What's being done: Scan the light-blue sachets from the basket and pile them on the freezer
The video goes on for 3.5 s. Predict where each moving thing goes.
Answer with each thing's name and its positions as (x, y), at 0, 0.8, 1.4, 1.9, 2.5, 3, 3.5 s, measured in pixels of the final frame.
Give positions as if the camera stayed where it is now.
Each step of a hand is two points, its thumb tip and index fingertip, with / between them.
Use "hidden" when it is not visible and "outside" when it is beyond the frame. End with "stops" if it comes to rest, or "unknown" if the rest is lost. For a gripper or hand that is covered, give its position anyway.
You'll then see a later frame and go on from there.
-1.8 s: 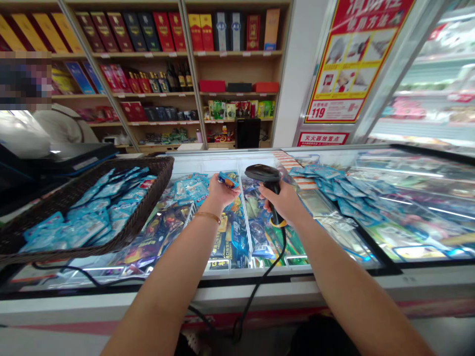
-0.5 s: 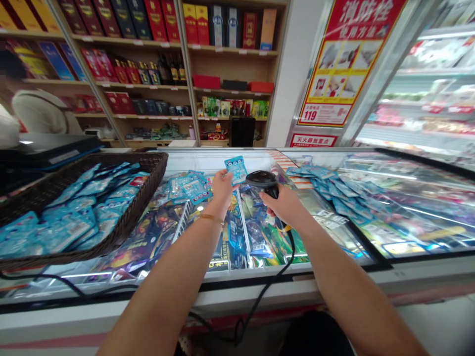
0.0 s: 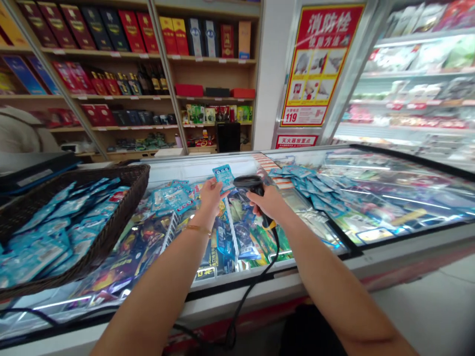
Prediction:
black corded barcode scanner: (256, 192) (347, 177) (262, 183) (262, 189) (261, 191) (254, 192) (253, 192)
light-blue sachet: (224, 177) (309, 172) hidden hidden hidden hidden hidden
light-blue sachet: hidden hidden hidden (185, 189) (210, 181) (215, 174) (216, 175)
left hand: (225, 179)/(219, 179) (312, 169)/(305, 166) (192, 191)/(185, 185) (191, 201)/(182, 194) (212, 185)/(204, 185) (217, 183)/(213, 181) (219, 183)/(215, 182)
right hand: (248, 194)/(254, 198) (333, 177)/(339, 179) (252, 185)/(258, 188) (251, 192)/(256, 192) (251, 195)/(257, 195) (247, 201)/(252, 202) (246, 201)/(252, 203)

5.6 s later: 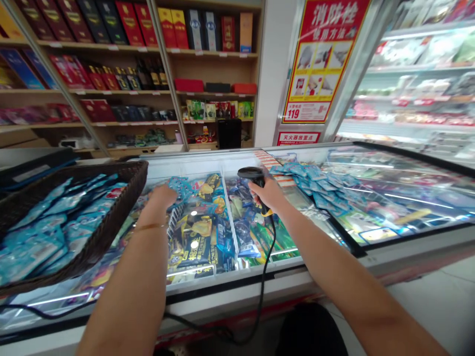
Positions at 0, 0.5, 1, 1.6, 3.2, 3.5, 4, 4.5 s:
black corded barcode scanner: (257, 183) (262, 188) (258, 190) (255, 191) (321, 177) (274, 179) (256, 192) (255, 190)
light-blue sachet: hidden (189, 186) (212, 174) (216, 173) (290, 168) hidden hidden hidden
light-blue sachet: hidden hidden hidden hidden hidden hidden (188, 185) (210, 172)
right hand: (248, 184)/(255, 186) (252, 189)/(258, 191) (248, 194)/(255, 196) (246, 198)/(251, 198) (308, 177)/(314, 181) (262, 178)/(269, 182) (245, 192)/(252, 194) (245, 194)/(251, 197)

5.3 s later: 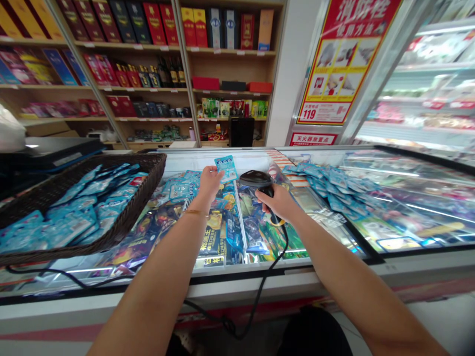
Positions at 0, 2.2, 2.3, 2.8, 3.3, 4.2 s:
light-blue sachet: hidden hidden hidden (194, 176) (224, 172) (226, 173)
right hand: (256, 193)/(262, 198) (254, 181)/(259, 183) (254, 184)/(260, 186) (254, 189)/(261, 192) (250, 194)/(255, 195) (251, 196)/(256, 200)

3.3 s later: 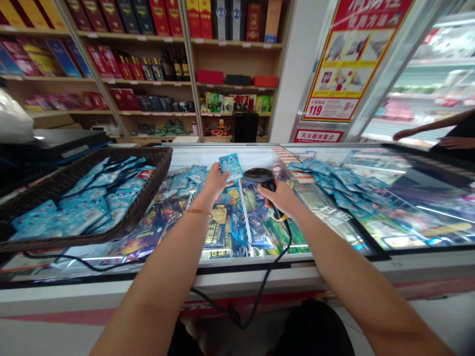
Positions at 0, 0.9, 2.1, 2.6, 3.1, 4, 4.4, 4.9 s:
black corded barcode scanner: (266, 186) (266, 188) (352, 183) (282, 171) (276, 183) (271, 186) stops
light-blue sachet: (231, 166) (234, 167) (314, 164) hidden hidden hidden hidden hidden
light-blue sachet: hidden hidden hidden hidden (197, 172) (229, 167) (236, 165) (234, 166)
right hand: (256, 189)/(262, 190) (257, 191)/(263, 195) (338, 182)/(344, 186) (270, 173)/(277, 176) (264, 185)/(271, 187) (261, 190)/(268, 192) stops

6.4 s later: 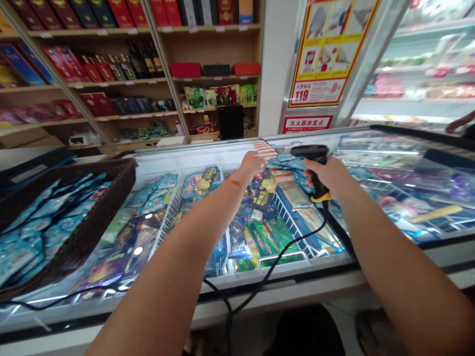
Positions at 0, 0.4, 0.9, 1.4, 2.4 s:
black corded barcode scanner: (315, 163) (252, 170) (244, 189) hidden (231, 194)
light-blue sachet: hidden hidden (172, 182) (190, 170) (200, 175)
left hand: (259, 161)/(253, 155) (184, 178)/(177, 171) (178, 184)/(167, 183) (190, 177)/(181, 177) (202, 183)/(192, 181)
right hand: (298, 163)/(306, 167) (239, 172)/(247, 176) (231, 193)/(241, 194) unknown

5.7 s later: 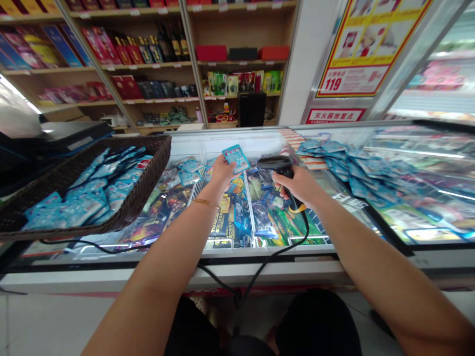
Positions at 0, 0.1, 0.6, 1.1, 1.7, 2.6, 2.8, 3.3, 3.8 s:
black corded barcode scanner: (283, 172) (280, 174) (280, 174) (317, 156) (432, 162) (297, 163) (295, 169) stops
light-blue sachet: (236, 158) (236, 158) (238, 158) (264, 150) hidden hidden hidden hidden hidden
light-blue sachet: hidden hidden hidden hidden hidden hidden hidden (207, 158) (245, 157)
left hand: (242, 160)/(234, 156) (243, 160)/(236, 156) (245, 160)/(237, 156) (263, 157)/(260, 150) unknown
right hand: (269, 177)/(278, 180) (268, 178)/(277, 183) (271, 180)/(278, 185) (302, 158)/(310, 163) (405, 161)/(413, 166) (283, 163)/(290, 167) (282, 172)/(290, 174) stops

